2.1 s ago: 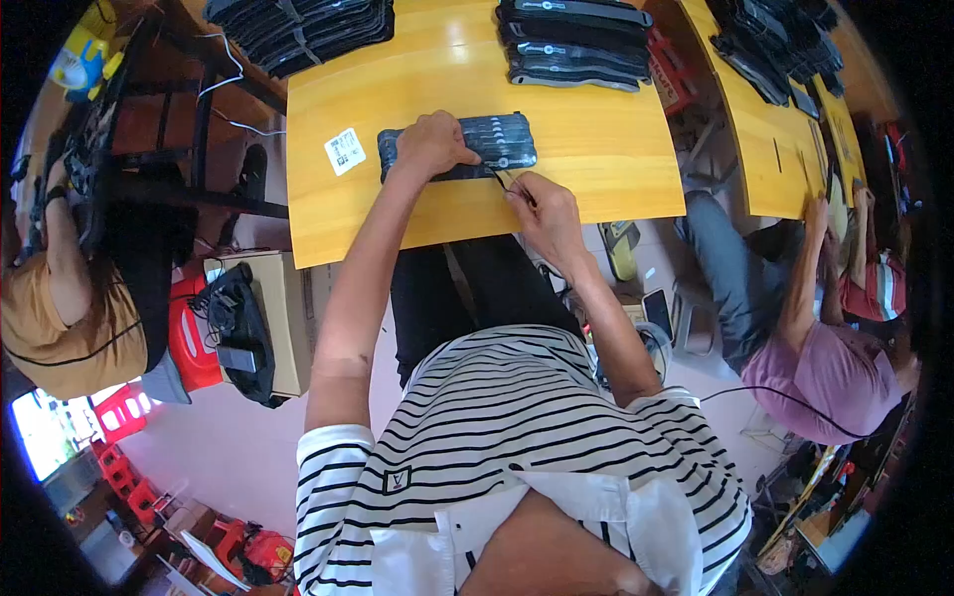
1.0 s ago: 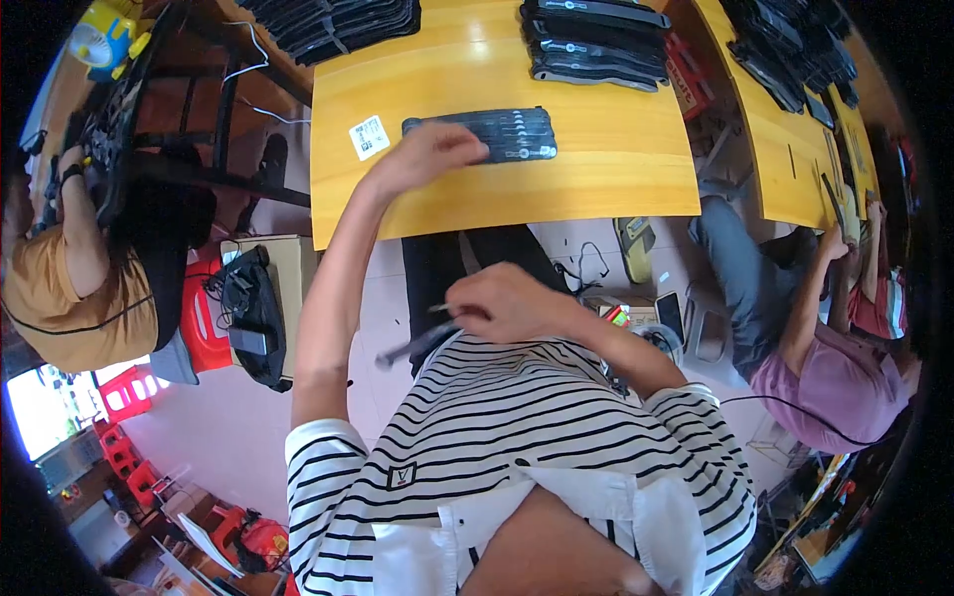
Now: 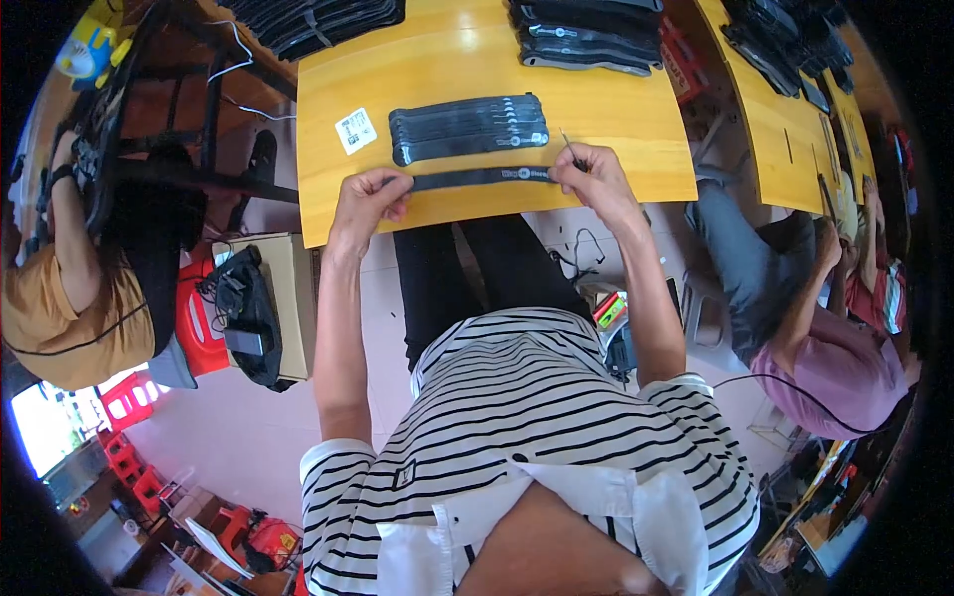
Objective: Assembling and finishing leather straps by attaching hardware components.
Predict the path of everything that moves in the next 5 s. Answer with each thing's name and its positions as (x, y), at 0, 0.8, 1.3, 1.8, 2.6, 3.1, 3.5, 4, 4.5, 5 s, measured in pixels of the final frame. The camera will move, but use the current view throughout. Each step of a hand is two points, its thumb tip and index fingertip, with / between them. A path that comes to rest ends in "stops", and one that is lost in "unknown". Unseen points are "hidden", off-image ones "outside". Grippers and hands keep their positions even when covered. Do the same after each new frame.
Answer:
sheet of overlapping black straps: (468, 127) (468, 127) (468, 127) (468, 127) (468, 127) (493, 123) (511, 114) (463, 149) (430, 194) (424, 186)
black strap with white logo: (474, 177) (474, 148) (474, 149) (473, 150) (471, 146) (473, 147) (474, 144) (413, 158) (431, 181) (440, 178)
orange-handled awl: (575, 158) (567, 130) (567, 129) (565, 127) (608, 121) (586, 115) (587, 113) (615, 109) (552, 97) (581, 104)
left hand: (407, 180)/(410, 184) (410, 152)/(402, 159) (412, 152)/(398, 162) (411, 153)/(397, 161) (381, 117)/(374, 143) (397, 104)/(385, 127) (407, 93)/(400, 107) (257, 157)/(270, 177) (290, 159)/(312, 167) (326, 150)/(352, 137)
right hand: (553, 170)/(557, 175) (545, 141)/(548, 147) (545, 141)/(549, 149) (542, 142)/(548, 149) (595, 126)/(601, 130) (586, 119)/(598, 124) (586, 121)/(596, 128) (589, 102)/(587, 116) (512, 93)/(507, 115) (534, 90)/(527, 107)

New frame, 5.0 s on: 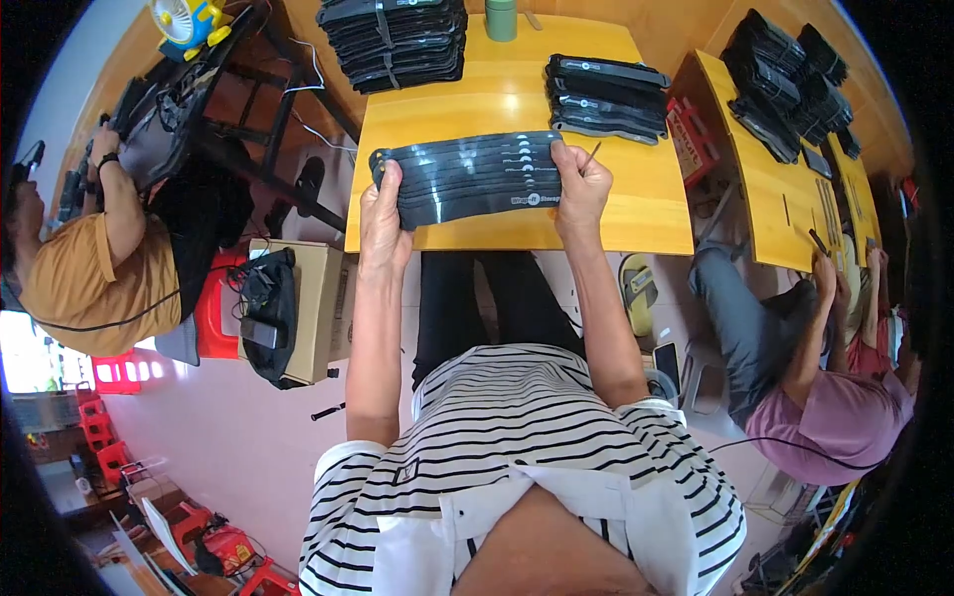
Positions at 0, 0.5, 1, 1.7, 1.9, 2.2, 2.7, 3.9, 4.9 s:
sheet of overlapping black straps: (470, 177) (479, 172) (507, 184) (499, 225) (455, 189) (438, 169) (418, 132) (415, 126) (409, 120)
orange-handled awl: (590, 156) (525, 258) (522, 209) (518, 153) (550, 189) (528, 225) (497, 136) (441, 118) (648, 141)
left hand: (392, 161)/(412, 158) (441, 184)/(483, 187) (480, 238)/(483, 193) (482, 224)/(492, 204) (435, 166)/(440, 155) (398, 163)/(401, 156) (366, 131)/(365, 137) (419, 136)/(389, 105) (620, 75)/(615, 65)
right hand: (555, 143)/(548, 157) (514, 221)/(525, 209) (579, 131)/(571, 129) (508, 186)/(510, 182) (510, 163)/(502, 160) (503, 196)/(517, 209) (468, 132)/(485, 143) (438, 127)/(452, 106) (652, 153)/(658, 140)

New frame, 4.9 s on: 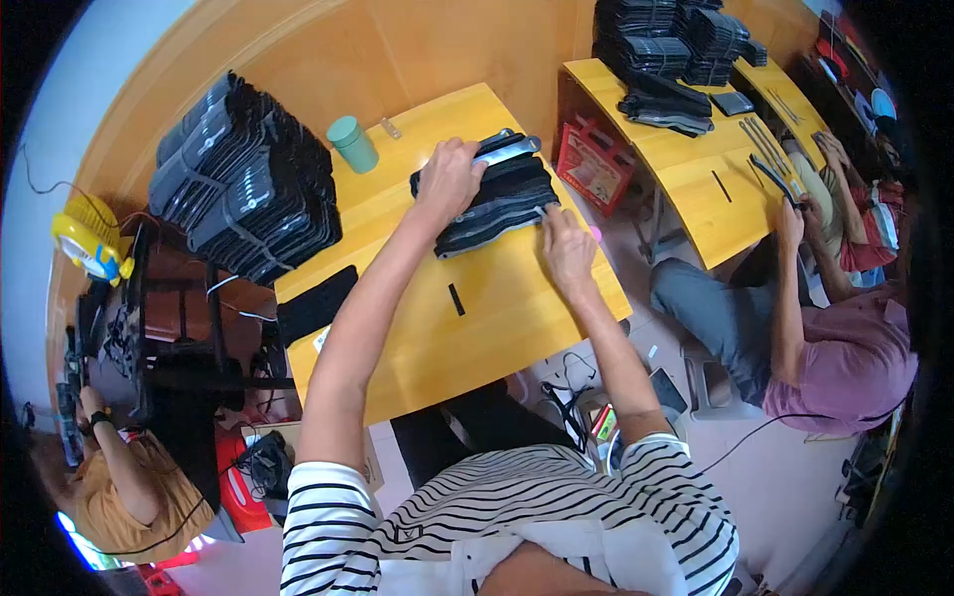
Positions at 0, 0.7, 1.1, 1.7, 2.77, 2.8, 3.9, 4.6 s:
orange-handled awl: (543, 213) (532, 229) (539, 225) (528, 167) (439, 423) (439, 425) (441, 425) (457, 401)
narrow stack of black straps: (492, 152) (496, 123) (468, 112) (403, 119) (336, 393) (335, 400) (325, 402) (341, 372)
left hand: (481, 165)/(474, 153) (499, 132)/(488, 122) (483, 117)/(476, 112) (396, 60)/(401, 55) (377, 396)/(383, 385) (367, 400)/(372, 389) (386, 408)/(369, 389) (407, 387)/(390, 367)
right hand: (551, 224)/(553, 206) (542, 237)/(544, 218) (546, 227)/(544, 215) (462, 146)/(481, 150) (408, 397)/(401, 394) (409, 395)/(400, 393) (437, 415)/(408, 392) (461, 402)/(431, 374)

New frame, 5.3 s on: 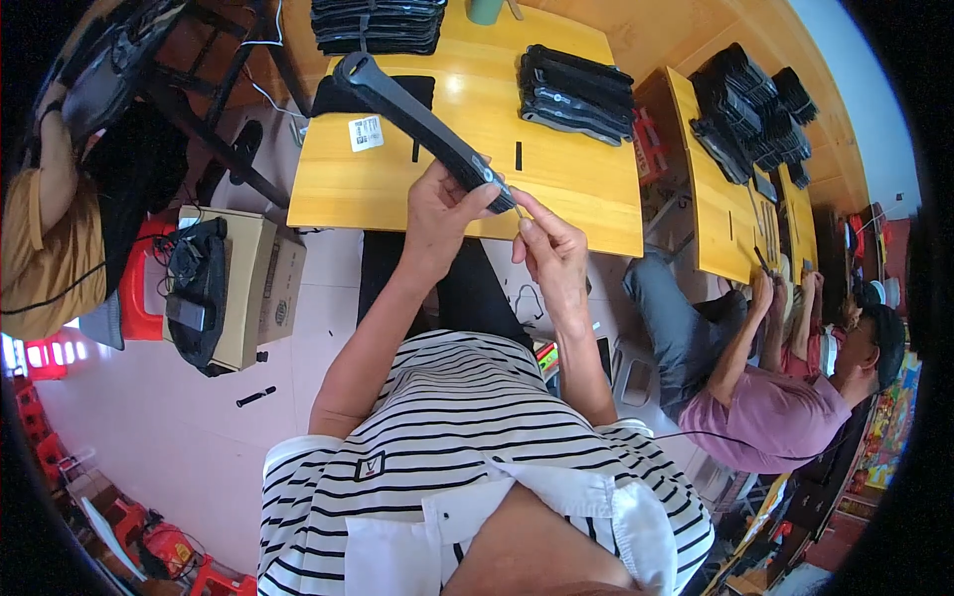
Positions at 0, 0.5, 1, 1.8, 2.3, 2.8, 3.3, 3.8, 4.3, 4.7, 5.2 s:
orange-handled awl: (526, 225) (535, 257) (549, 256) (560, 228) (616, 186) (700, 194) (679, 231) (660, 231) (586, 201) (561, 195) (544, 183)
narrow stack of black straps: (426, 131) (455, 144) (470, 162) (504, 197) (533, 233) (444, 265) (335, 181) (336, 180) (339, 164) stops
black strap with white logo: hidden hidden (513, 227) (524, 227) (570, 199) (671, 162) (632, 192) (613, 206) (496, 219) (473, 196) (461, 173)
left hand: (494, 187)/(483, 163) (493, 199)/(493, 177) (500, 234)/(504, 206) (509, 265)/(521, 252) (513, 261)/(511, 283) (405, 300)/(411, 316) (343, 219)/(332, 204) (338, 201)/(323, 183) (438, 231)/(433, 239) (416, 193)/(414, 199) (407, 160)/(406, 164)
right hand: (527, 222)/(516, 192) (527, 238)/(511, 214) (537, 238)/(519, 222) (549, 212)/(549, 213) (605, 169)/(605, 167) (716, 160)/(719, 159) (687, 180)/(687, 173) (652, 189)/(652, 176) (559, 202)/(559, 191) (535, 199)/(536, 196) (520, 176)/(519, 175)

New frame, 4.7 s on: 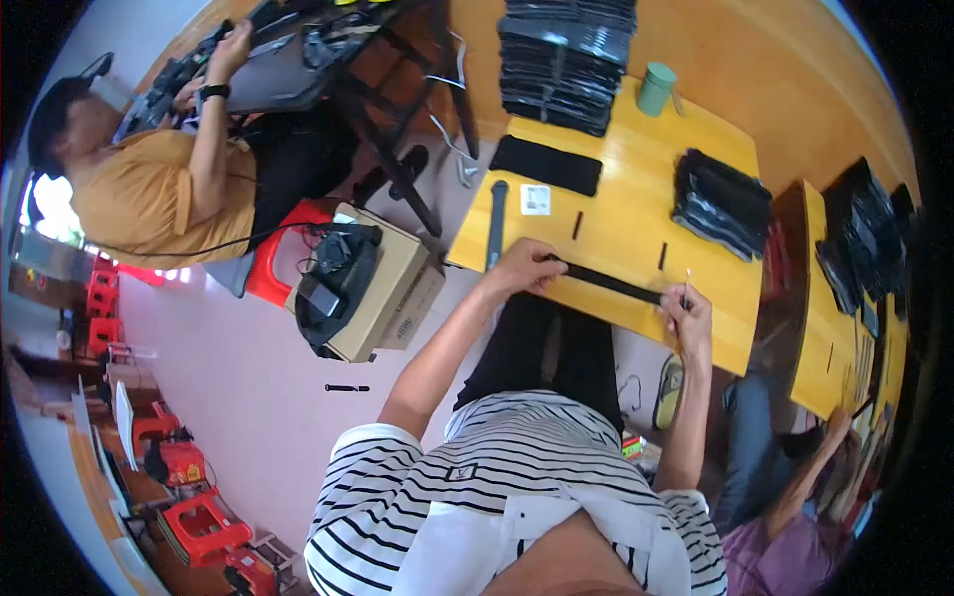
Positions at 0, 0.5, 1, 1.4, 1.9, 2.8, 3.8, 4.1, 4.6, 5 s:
orange-handled awl: (686, 298) (674, 283) (678, 250) (685, 276) (685, 276) (671, 246) (679, 289) (679, 286) (693, 283) (619, 272)
narrow stack of black straps: (496, 225) (496, 225) (496, 225) (496, 225) (496, 225) (496, 225) (496, 225) (496, 225) (504, 243) (588, 260)
black strap with white logo: (611, 282) (608, 256) (612, 231) (619, 245) (614, 247) (610, 232) stops
left hand: (564, 267)/(560, 272) (562, 234)/(559, 236) (563, 211)/(556, 212) (557, 220)/(561, 221) (563, 218)/(562, 213) (563, 208)/(558, 204) (546, 183)/(549, 151) (547, 176)/(544, 140) (476, 237)/(457, 222) (527, 230)/(519, 222)
right hand: (664, 297)/(665, 294) (655, 272)/(654, 270) (659, 249)/(661, 245) (673, 268)/(672, 267) (662, 265)/(665, 262) (665, 247)/(662, 247) (677, 295)/(682, 298) (677, 296)/(682, 297) (686, 290)/(697, 280) (615, 283)/(622, 272)

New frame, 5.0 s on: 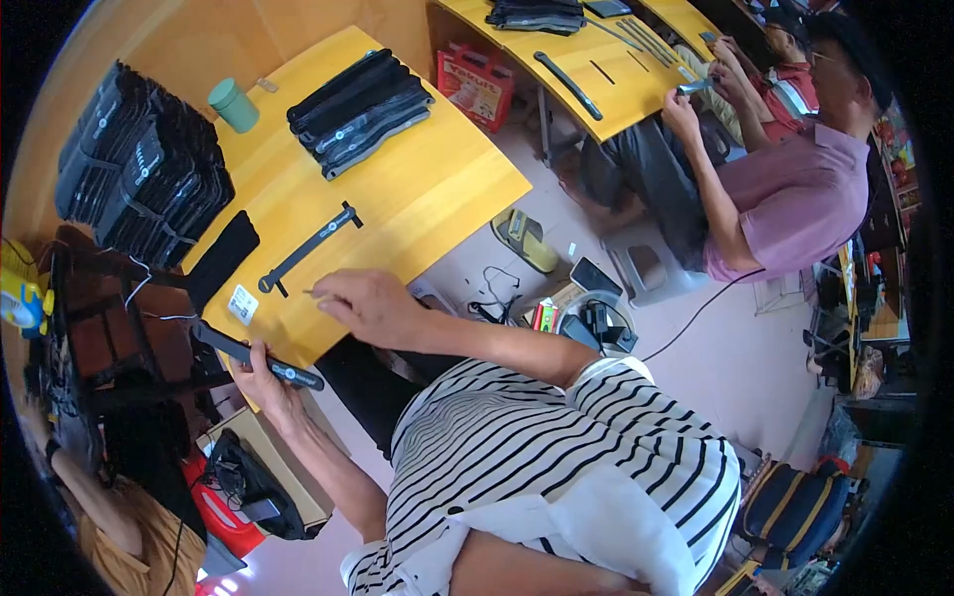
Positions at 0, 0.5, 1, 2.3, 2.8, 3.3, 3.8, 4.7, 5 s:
orange-handled awl: (317, 294) (331, 332) (397, 323) (387, 297) (388, 300) (382, 309) (379, 306) (400, 299) (393, 178)
narrow stack of black straps: (256, 356) (280, 339) (213, 351) (248, 362) (249, 367) (243, 345) (260, 329) (290, 319) (370, 296)
black strap with white logo: hidden hidden hidden hidden hidden hidden hidden (371, 316) (380, 225)
left hand: (256, 338)/(248, 338) (283, 340)/(288, 324) (275, 309)/(284, 295) (347, 292)/(331, 281) (345, 298)/(330, 286) (325, 304)/(328, 291) (345, 306)/(345, 292) (377, 323)/(369, 298) (419, 336)/(417, 305)
right hand: (324, 306)/(322, 289) (320, 358)/(320, 341) (370, 297)/(343, 285) (387, 297)/(359, 270) (379, 293)/(358, 279) (380, 308)/(357, 298) (381, 305)/(357, 300) (381, 314)/(380, 307) (372, 188)/(380, 186)

